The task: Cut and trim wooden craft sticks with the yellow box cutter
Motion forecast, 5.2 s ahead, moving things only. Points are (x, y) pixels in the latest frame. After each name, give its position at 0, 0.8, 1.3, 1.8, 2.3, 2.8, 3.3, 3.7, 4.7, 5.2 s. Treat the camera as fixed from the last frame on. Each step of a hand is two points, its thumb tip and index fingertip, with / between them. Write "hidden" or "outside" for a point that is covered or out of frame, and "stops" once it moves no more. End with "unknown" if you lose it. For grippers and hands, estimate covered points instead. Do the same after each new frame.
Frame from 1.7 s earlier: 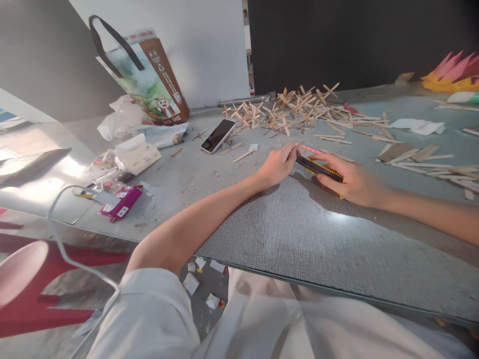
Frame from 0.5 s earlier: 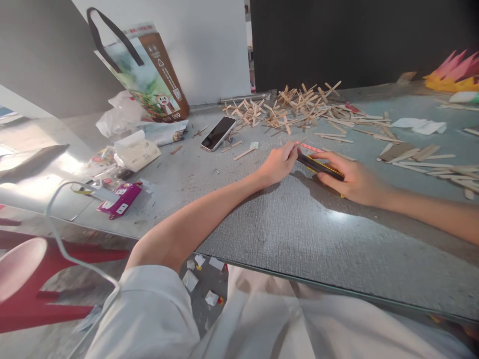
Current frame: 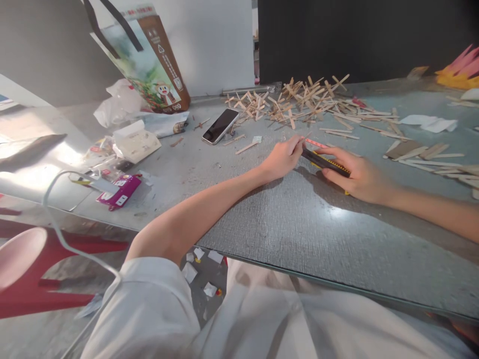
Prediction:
yellow and black box cutter: (325, 163) (325, 164) (325, 164) (325, 163) (325, 162) (324, 157) (329, 154) stops
wooden craft stick: hidden hidden hidden hidden hidden hidden (285, 134) (286, 138) (293, 141) (294, 144)
right hand: (321, 171)/(311, 153) (321, 171)/(314, 154) (322, 171)/(314, 153) (320, 170)/(313, 152) (322, 169)/(312, 151) (325, 167)/(314, 143) (329, 162)/(320, 141) (328, 163)/(318, 142) stops

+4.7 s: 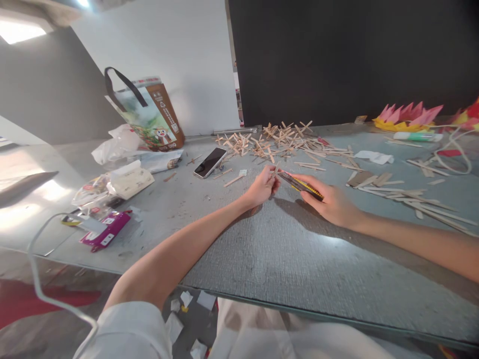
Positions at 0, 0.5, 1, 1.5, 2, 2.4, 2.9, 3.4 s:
yellow and black box cutter: (301, 184) (300, 185) (300, 189) (303, 187) (302, 186) (301, 187) (307, 184) (311, 180)
left hand: (279, 177)/(281, 173) (282, 176)/(282, 173) (276, 191)/(285, 173) (283, 176)/(287, 171) (285, 176)/(285, 170) (287, 179)/(287, 171) (285, 174)/(277, 177) (280, 180)/(286, 182)
right hand: (302, 192)/(290, 176) (301, 193)/(288, 176) (303, 198)/(290, 178) (304, 195)/(293, 175) (305, 191)/(293, 176) (302, 193)/(291, 176) (305, 190)/(295, 174) (309, 187)/(303, 168)

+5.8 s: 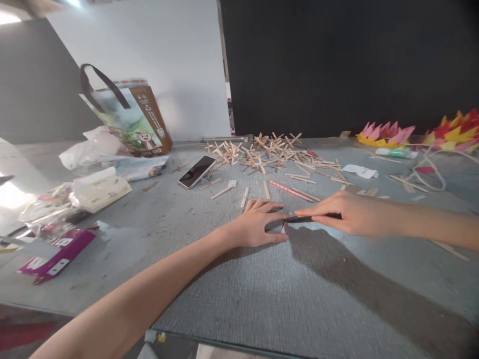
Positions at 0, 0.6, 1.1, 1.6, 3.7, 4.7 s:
yellow and black box cutter: hidden (298, 217) (292, 219) (300, 220) (313, 227) (303, 198)
left hand: (290, 241)/(293, 221) (290, 241)/(291, 221) (297, 242)/(286, 222) (298, 240)/(284, 223) outside (270, 201)/(272, 202)

